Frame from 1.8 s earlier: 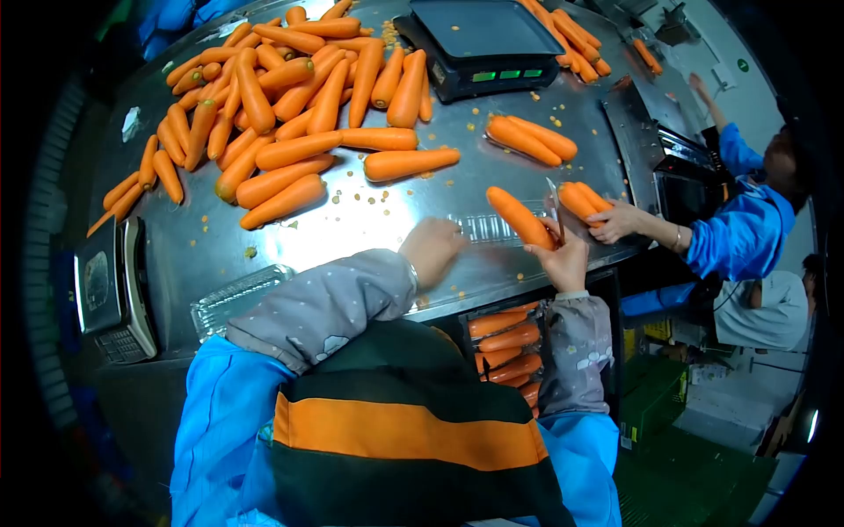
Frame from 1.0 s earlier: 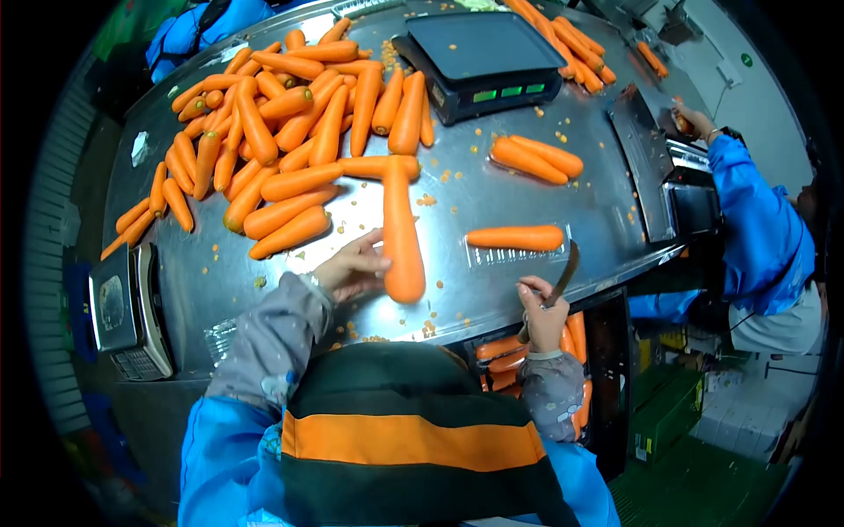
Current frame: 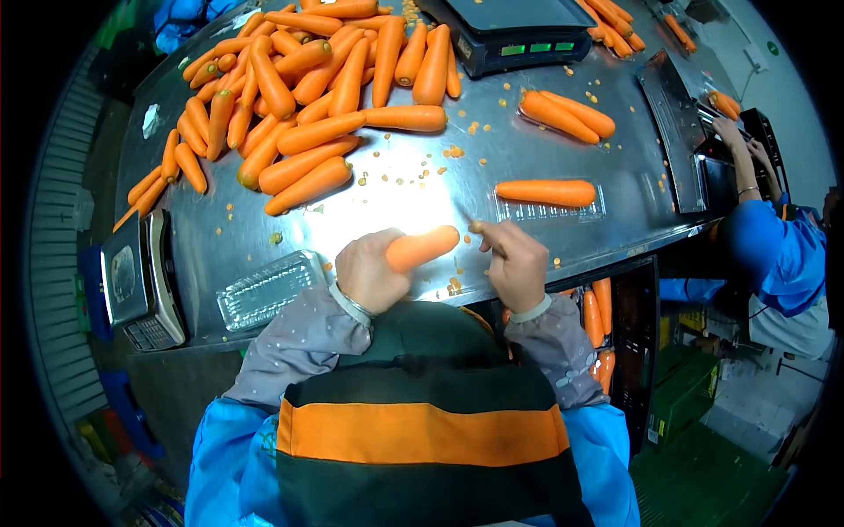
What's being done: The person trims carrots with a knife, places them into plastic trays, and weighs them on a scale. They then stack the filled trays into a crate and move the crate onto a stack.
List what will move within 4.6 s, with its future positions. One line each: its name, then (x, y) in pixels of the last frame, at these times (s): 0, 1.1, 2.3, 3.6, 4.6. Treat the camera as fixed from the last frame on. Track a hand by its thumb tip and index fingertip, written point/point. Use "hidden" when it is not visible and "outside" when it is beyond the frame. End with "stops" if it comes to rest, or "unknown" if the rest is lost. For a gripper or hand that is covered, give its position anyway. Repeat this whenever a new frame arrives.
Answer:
curved knife: (471, 221) (580, 169) (654, 186) (505, 185) hidden
carrot: (546, 192) (573, 188) (632, 171) (632, 171) hidden
carrot: (421, 248) (564, 205) (614, 183) (614, 183) hidden
clear plastic tray: (550, 207) (560, 202) (621, 182) (621, 182) hidden
clear plastic tray: hidden hidden hidden (446, 240) (552, 192)
left hand: (402, 269)/(409, 242) (544, 228)/(545, 188) (450, 222)/(445, 197) (407, 255)/(396, 249) (319, 206)/(315, 180)
right hand: (495, 244)/(476, 229) (583, 209)/(582, 180) (656, 196)/(663, 178) (487, 209)/(483, 204) (604, 207)/(610, 194)

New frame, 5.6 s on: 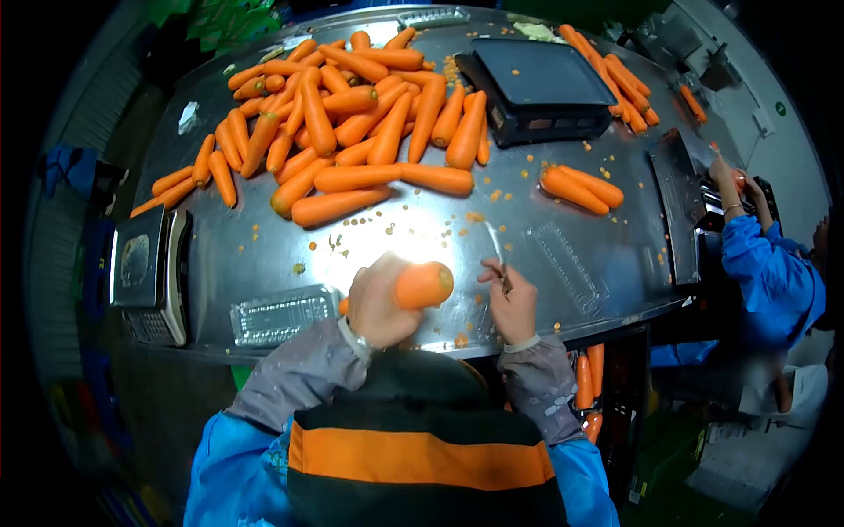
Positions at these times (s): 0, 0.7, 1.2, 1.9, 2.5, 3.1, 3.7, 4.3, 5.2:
curved knife: (498, 257) (512, 306) (447, 306) (577, 266) (580, 259) (522, 311) (437, 299) (562, 275) (614, 247)
carrot: (411, 287) (432, 286) (437, 294) (535, 249) (578, 260) (578, 260) (578, 260) (578, 260) (570, 248)
carrot: (356, 177) (356, 177) (356, 177) (356, 177) (344, 177) (394, 238) (436, 290) (493, 284) (560, 269)
left hand: (416, 300)/(418, 274) (437, 299)/(439, 291) (436, 311)/(436, 300) (478, 293)/(467, 254) (385, 188)/(384, 158) (393, 206)/(392, 191) (434, 314)/(434, 300) (479, 291)/(502, 251) (449, 320)/(455, 303)
right hand: (490, 283)/(486, 261) (494, 299)/(485, 289) (481, 300)/(468, 288) (531, 288)/(544, 260) (559, 285)/(568, 274) (486, 341)/(477, 335) (486, 305)/(471, 299) (514, 297)/(522, 278) (596, 273)/(599, 258)

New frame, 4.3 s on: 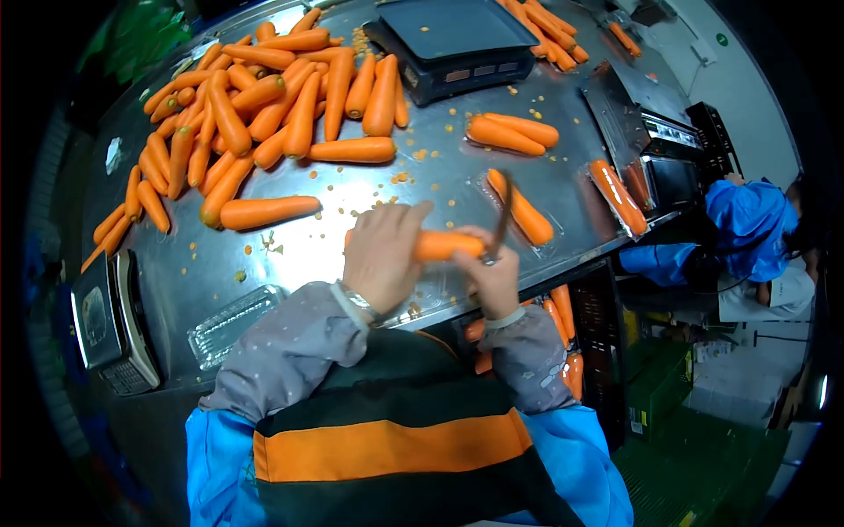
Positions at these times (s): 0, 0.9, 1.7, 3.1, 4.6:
curved knife: (501, 221) (557, 185) hidden (443, 230) (511, 230)
carrot: (521, 208) (510, 194) (507, 189) (561, 184) (561, 184)
carrot: (429, 245) (504, 216) (511, 211) (577, 203) (577, 203)
clear plastic tray: (520, 215) (509, 205) (509, 201) (568, 195) (568, 195)
left hand: (414, 256)/(427, 208) (394, 293)/(397, 274) (387, 302)/(391, 285) (357, 297)/(355, 295) (251, 245)/(245, 211)
right hand: (454, 254)/(459, 233) (542, 214)/(542, 199) (534, 224)/(546, 193) (432, 264)/(435, 250) (483, 250)/(483, 240)

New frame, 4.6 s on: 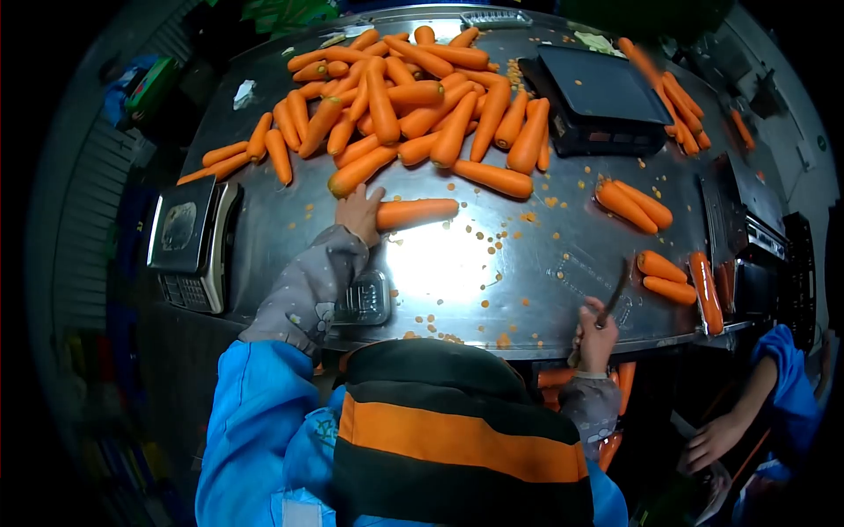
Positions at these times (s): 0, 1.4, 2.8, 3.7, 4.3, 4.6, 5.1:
curved knife: (612, 298) (515, 358) (473, 279) (483, 252) (489, 237) (469, 306) (400, 291)
carrot: (406, 212) (408, 246) stops
carrot: (422, 148) (420, 160) (406, 282) (602, 290) stops
carrot: (493, 178) (493, 178) (493, 178) (493, 178) (442, 264) (410, 285) (400, 297)
left hand: (372, 228)/(377, 196) (414, 167)/(404, 159) (392, 313)/(397, 293) (414, 313)/(421, 306) (406, 274)/(412, 209) (396, 309)/(415, 272) (395, 313)/(402, 284)
right hand: (583, 308)/(585, 299) (489, 358)/(480, 349) (421, 304)/(438, 271) (519, 209)/(537, 186) (455, 275)/(455, 268) (469, 291)/(457, 278) (435, 314)/(425, 302)

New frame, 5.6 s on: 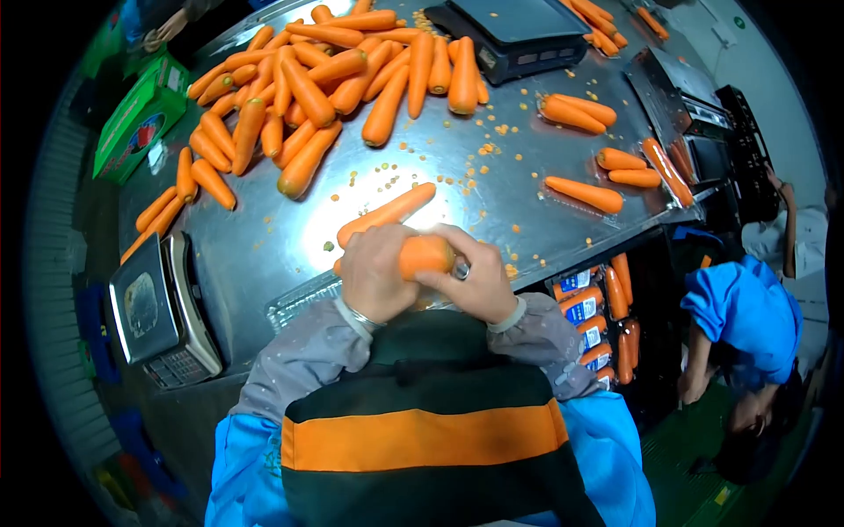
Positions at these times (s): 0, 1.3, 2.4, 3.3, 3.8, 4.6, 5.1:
curved knife: (460, 267) (476, 226) hidden (553, 150) (525, 177) (299, 232) (283, 269)
carrot: (386, 213) (386, 213) (386, 213) (396, 211) (417, 225) (266, 326) (134, 319)
carrot: (584, 194) (584, 194) (599, 188) (616, 158) stops
carrot: (415, 257) (418, 262) (582, 196) (603, 164) stops
clear plastic tray: (582, 202) (582, 202) (594, 195) (607, 164) stops
left hand: (419, 268)/(419, 239) (417, 274)/(417, 266) (514, 214)/(515, 200) (392, 233)/(383, 202) (411, 262)/(397, 223) (237, 354)/(254, 322) (154, 322)/(135, 330)
right hand: (422, 273)/(429, 228) (486, 248)/(476, 234) (583, 214)/(591, 195) (551, 172)/(554, 160) (494, 216)/(487, 198) (286, 261)/(289, 261) (286, 300)/(285, 296)

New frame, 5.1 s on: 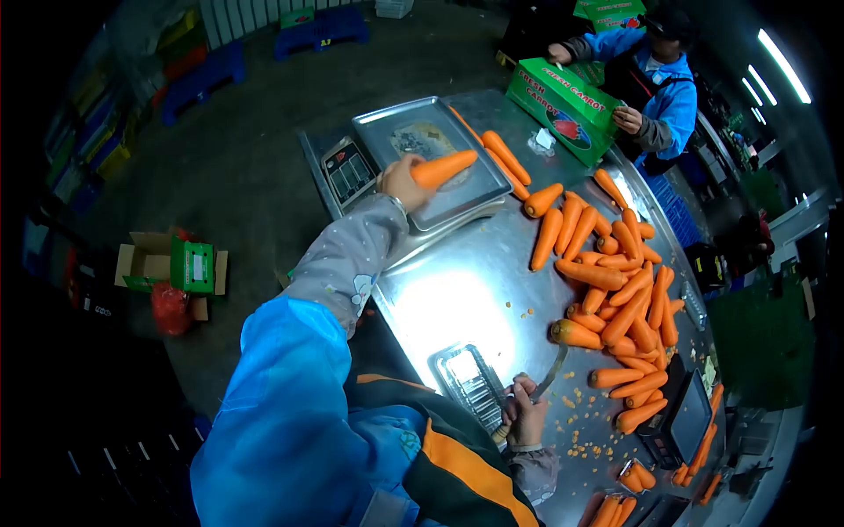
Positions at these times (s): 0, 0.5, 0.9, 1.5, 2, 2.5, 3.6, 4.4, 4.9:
curved knife: (545, 382) (549, 411) (552, 418) (568, 411) (569, 481) outside (561, 465) (573, 468) (583, 489)
carrot: (442, 169) (443, 177) (443, 177) (527, 295) (551, 475) (562, 521) (552, 460) (557, 455) (560, 451)
clear plastic tray: hidden hidden hidden hidden hidden (586, 452) (611, 508) stops
stack of clear plastic trays: (471, 386) (471, 386) (471, 386) (496, 397) (485, 385) (531, 414) (550, 415) stops
left hand: (437, 195)/(419, 158) (331, 70)/(334, 83) (444, 107)/(421, 106) (514, 327)/(520, 302) (459, 363)/(465, 364) (539, 431)/(544, 425) (537, 466)/(554, 459) (530, 466)/(550, 459) (536, 464)/(546, 460)
right hand: (519, 386)/(517, 380) (538, 405)/(536, 400) (541, 413)/(538, 403) (535, 423)/(539, 401) (563, 479)/(554, 461) (569, 526)/(569, 509) (567, 485)/(571, 476) stops

